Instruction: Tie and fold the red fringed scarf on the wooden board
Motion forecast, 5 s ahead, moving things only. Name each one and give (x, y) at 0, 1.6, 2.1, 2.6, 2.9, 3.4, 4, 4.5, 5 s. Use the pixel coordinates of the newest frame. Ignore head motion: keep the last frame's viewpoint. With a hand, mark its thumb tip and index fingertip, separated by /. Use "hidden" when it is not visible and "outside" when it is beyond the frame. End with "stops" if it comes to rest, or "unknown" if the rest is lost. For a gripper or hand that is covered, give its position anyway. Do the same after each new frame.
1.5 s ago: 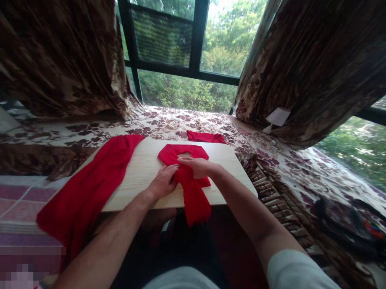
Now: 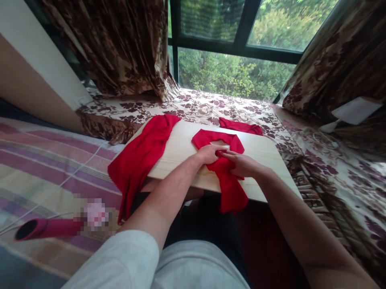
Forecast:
red fringed scarf: (222, 166) (222, 164) (220, 161) (218, 160) (221, 161) (220, 160) (217, 156) (226, 152) (225, 154)
left hand: (219, 158)/(227, 148) (223, 154)/(232, 158) (215, 150)/(220, 148) (212, 143)/(217, 135) (218, 150)/(228, 153) (214, 146)/(219, 145) (211, 127)/(211, 126) (228, 147)/(233, 140) (227, 151)/(227, 151)
right hand: (233, 170)/(219, 153) (232, 169)/(227, 166) (232, 169)/(229, 167) (231, 169)/(228, 166) (231, 168)/(227, 165) (231, 169)/(228, 166) (231, 170)/(228, 166) (237, 155)/(234, 152) (238, 147)/(232, 139)

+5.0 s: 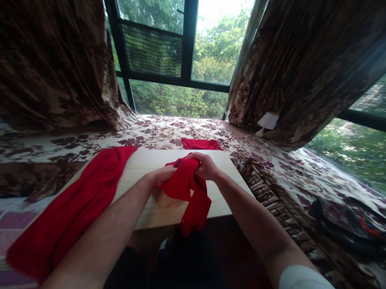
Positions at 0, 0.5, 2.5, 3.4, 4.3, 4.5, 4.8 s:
red fringed scarf: (184, 178) (187, 176) (189, 170) (185, 174) (199, 174) (198, 174) (195, 176)
left hand: (185, 175)/(186, 174) (182, 162)/(181, 160) (172, 171)/(176, 166) (171, 169)/(172, 174) stops
right hand: (194, 169)/(187, 162) (194, 166)/(189, 160) (211, 149)/(209, 153) (182, 193)/(185, 188) (221, 163)/(210, 161) (236, 147)/(221, 148) unknown

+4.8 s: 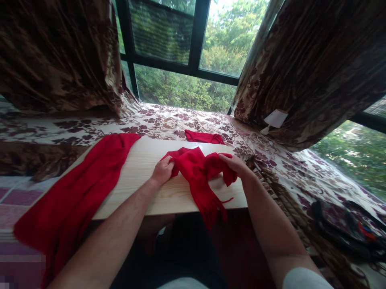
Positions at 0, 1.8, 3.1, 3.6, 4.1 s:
red fringed scarf: (199, 169) (205, 159) (197, 161) (192, 163) (186, 159)

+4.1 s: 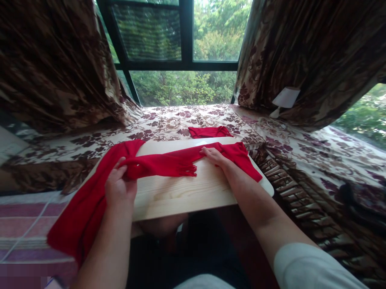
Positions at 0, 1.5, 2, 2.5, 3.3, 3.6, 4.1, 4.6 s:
red fringed scarf: (190, 157) (192, 159) (188, 158) (188, 160) (189, 157) (189, 154) (188, 157) (190, 149)
right hand: (201, 148)/(200, 154) (200, 152)/(201, 156) (199, 155)/(198, 149) (196, 156)/(196, 151) (198, 157)/(197, 151) (198, 152)/(200, 153) (195, 153)/(194, 149) (196, 149)/(195, 146)

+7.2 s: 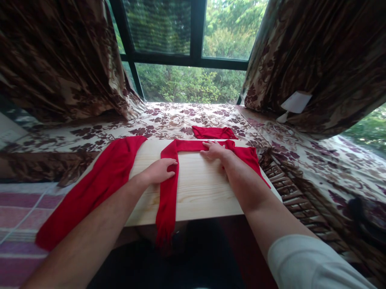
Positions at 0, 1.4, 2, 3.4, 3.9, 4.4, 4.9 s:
red fringed scarf: (192, 145) (198, 146) (202, 146) (201, 146) (200, 146) (200, 149) (197, 148)
left hand: (173, 172)/(179, 164) (173, 168)/(177, 165) (174, 168)/(175, 157) (167, 164)/(162, 160) (164, 160)/(156, 147) (155, 157)/(152, 151) (165, 149)/(160, 143)

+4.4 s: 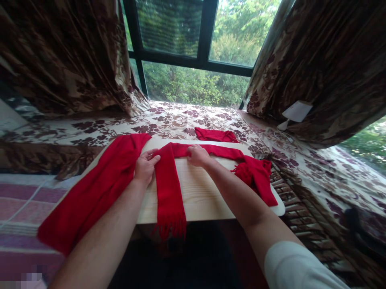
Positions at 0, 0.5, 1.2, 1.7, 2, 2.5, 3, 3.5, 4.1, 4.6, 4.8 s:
red fringed scarf: (205, 150) (202, 150) (206, 148) (206, 148) (207, 148) (209, 148) (206, 149) (207, 148) (208, 149) (195, 167) (195, 172)
left hand: (161, 156)/(157, 149) (170, 149)/(165, 142) (188, 169)/(183, 156) (201, 176)/(192, 162) (185, 153)/(178, 143) (187, 156)/(180, 146) (187, 157)/(183, 148) (187, 158)/(183, 148) (183, 157)/(182, 147) (173, 152)/(179, 144) (171, 152)/(180, 149)
right hand: (188, 156)/(186, 154) (200, 157)/(201, 155) (201, 155)/(200, 152) (201, 156)/(199, 151) (200, 157)/(198, 150) (200, 156)/(200, 152) (230, 149)/(234, 147) (242, 150)/(242, 148) (221, 139)/(219, 137) (185, 157)/(185, 158) (178, 166)/(178, 165)

